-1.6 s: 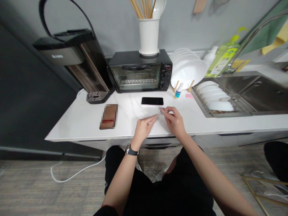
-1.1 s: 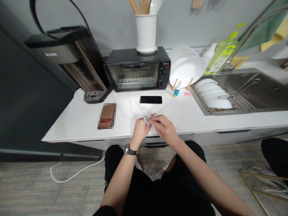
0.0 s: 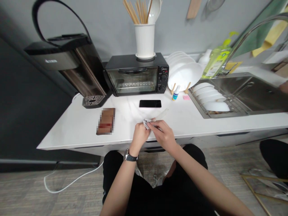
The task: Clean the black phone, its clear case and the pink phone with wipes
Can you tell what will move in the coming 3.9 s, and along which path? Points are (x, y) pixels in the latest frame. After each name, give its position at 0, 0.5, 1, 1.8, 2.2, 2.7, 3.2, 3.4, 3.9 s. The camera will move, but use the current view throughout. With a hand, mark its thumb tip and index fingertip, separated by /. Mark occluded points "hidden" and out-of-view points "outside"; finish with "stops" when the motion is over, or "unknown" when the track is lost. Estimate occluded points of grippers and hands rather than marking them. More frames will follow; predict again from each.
small white wipe: (146, 124) (160, 112) (159, 112) (164, 107) (159, 113) (148, 124) (163, 107) (162, 108) (146, 124)
left hand: (149, 125)/(151, 129) (154, 123)/(157, 121) (154, 123)/(157, 120) (154, 123)/(157, 120) (154, 123)/(157, 120) (149, 125)/(151, 130) (154, 123)/(157, 120) (154, 123)/(157, 120) (147, 125)/(151, 129)
right hand: (154, 128)/(146, 122) (165, 117)/(158, 112) (165, 118)/(158, 113) (170, 112)/(163, 108) (165, 118)/(158, 113) (155, 127)/(147, 123) (169, 111)/(162, 108) (168, 113)/(161, 109) (152, 129)/(144, 124)

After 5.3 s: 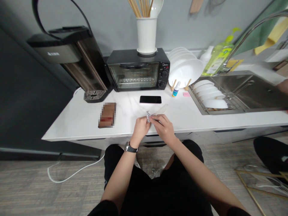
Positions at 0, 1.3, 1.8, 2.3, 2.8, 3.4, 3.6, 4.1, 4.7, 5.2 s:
small white wipe: (148, 116) (149, 117) (162, 104) (146, 117) (162, 104) (155, 110) (147, 117) (163, 104) (147, 117) (156, 110)
left hand: (149, 120)/(151, 125) (149, 119)/(151, 125) (154, 118)/(157, 116) (148, 119)/(150, 125) (153, 118)/(157, 115) (152, 118)/(155, 118) (148, 119)/(150, 125) (154, 118)/(157, 116) (149, 119)/(151, 125) (153, 118)/(156, 119)
right hand: (154, 122)/(146, 118) (155, 121)/(147, 118) (169, 108)/(162, 103) (153, 123)/(145, 117) (166, 111)/(159, 106) (160, 117)/(153, 111) (153, 124)/(145, 118) (167, 110)/(160, 106) (153, 123)/(146, 117) (161, 115)/(154, 110)

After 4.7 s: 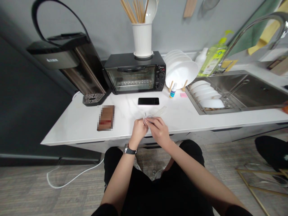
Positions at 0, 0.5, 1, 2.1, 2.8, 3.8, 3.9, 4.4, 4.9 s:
small white wipe: (145, 118) (154, 112) (157, 107) (172, 104) (168, 105) (159, 115) (158, 116) (160, 115) (161, 117)
left hand: (147, 121)/(149, 126) (151, 119)/(154, 120) (151, 119)/(154, 118) (148, 118)/(147, 116) (154, 113)/(156, 112) (153, 117)/(158, 113) stops
right hand: (151, 124)/(143, 119) (159, 116)/(151, 112) (160, 116)/(152, 110) (177, 109)/(173, 104) (171, 109)/(169, 107) (164, 121)/(157, 119) (162, 123)/(155, 120) (162, 122)/(157, 121) (164, 122)/(159, 121)

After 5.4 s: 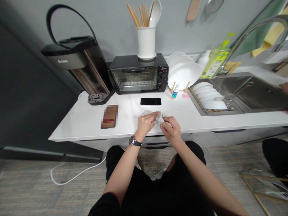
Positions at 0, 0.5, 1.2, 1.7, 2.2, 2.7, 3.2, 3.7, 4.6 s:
small white wipe: (159, 119) (157, 121) (162, 115) (156, 121) (163, 115) (156, 122) (165, 115) (158, 122) (160, 118)
right hand: (162, 123)/(159, 124) (160, 125)/(155, 126) (164, 121)/(160, 122) (160, 125)/(156, 125) (164, 120)/(162, 123) (159, 127)/(154, 126) (167, 119)/(164, 121) (161, 126)/(156, 125) (161, 123)/(158, 125)

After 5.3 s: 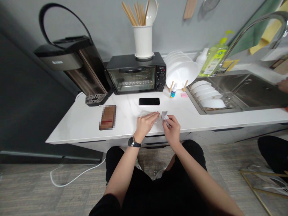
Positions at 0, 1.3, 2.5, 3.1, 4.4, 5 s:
clear phone case: (150, 116) (150, 117) (157, 117) (155, 116) (151, 119) (152, 117)
small white wipe: (164, 115) (165, 117) (159, 117) (160, 101) (148, 106) (153, 112)
left hand: (156, 118)/(161, 114) (155, 118)/(162, 114) (157, 106)/(160, 107) (149, 107)/(153, 104) (147, 108)/(152, 105) (145, 108)/(148, 103)
right hand: (165, 120)/(162, 123) (164, 122)/(161, 125) (160, 122)/(156, 124) (162, 107)/(159, 110) (150, 110)/(146, 109) (157, 114)/(153, 114)

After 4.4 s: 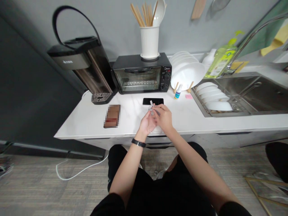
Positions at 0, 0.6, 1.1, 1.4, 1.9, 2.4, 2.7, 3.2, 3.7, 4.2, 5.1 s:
small white wipe: (152, 106) (157, 112) (149, 110) (152, 124) (155, 104) (149, 117) (154, 125) (158, 106) (150, 116) (157, 115) (151, 126)
left hand: (150, 109)/(155, 105) (148, 109)/(152, 103) (148, 110)/(151, 104) (146, 109)/(149, 103) (150, 109)/(155, 105) (148, 109)/(151, 103) (148, 108)/(151, 103) (151, 108)/(156, 104) (151, 108)/(153, 103) stops
right hand: (154, 110)/(150, 109) (160, 115)/(157, 114) (151, 116)/(147, 116) (156, 128)/(151, 127) (158, 107)/(155, 106) (151, 123)/(148, 122) (157, 130)/(153, 129) (159, 108)/(158, 108) (153, 119)/(150, 119) (160, 118)/(157, 118) (153, 130)/(150, 129)

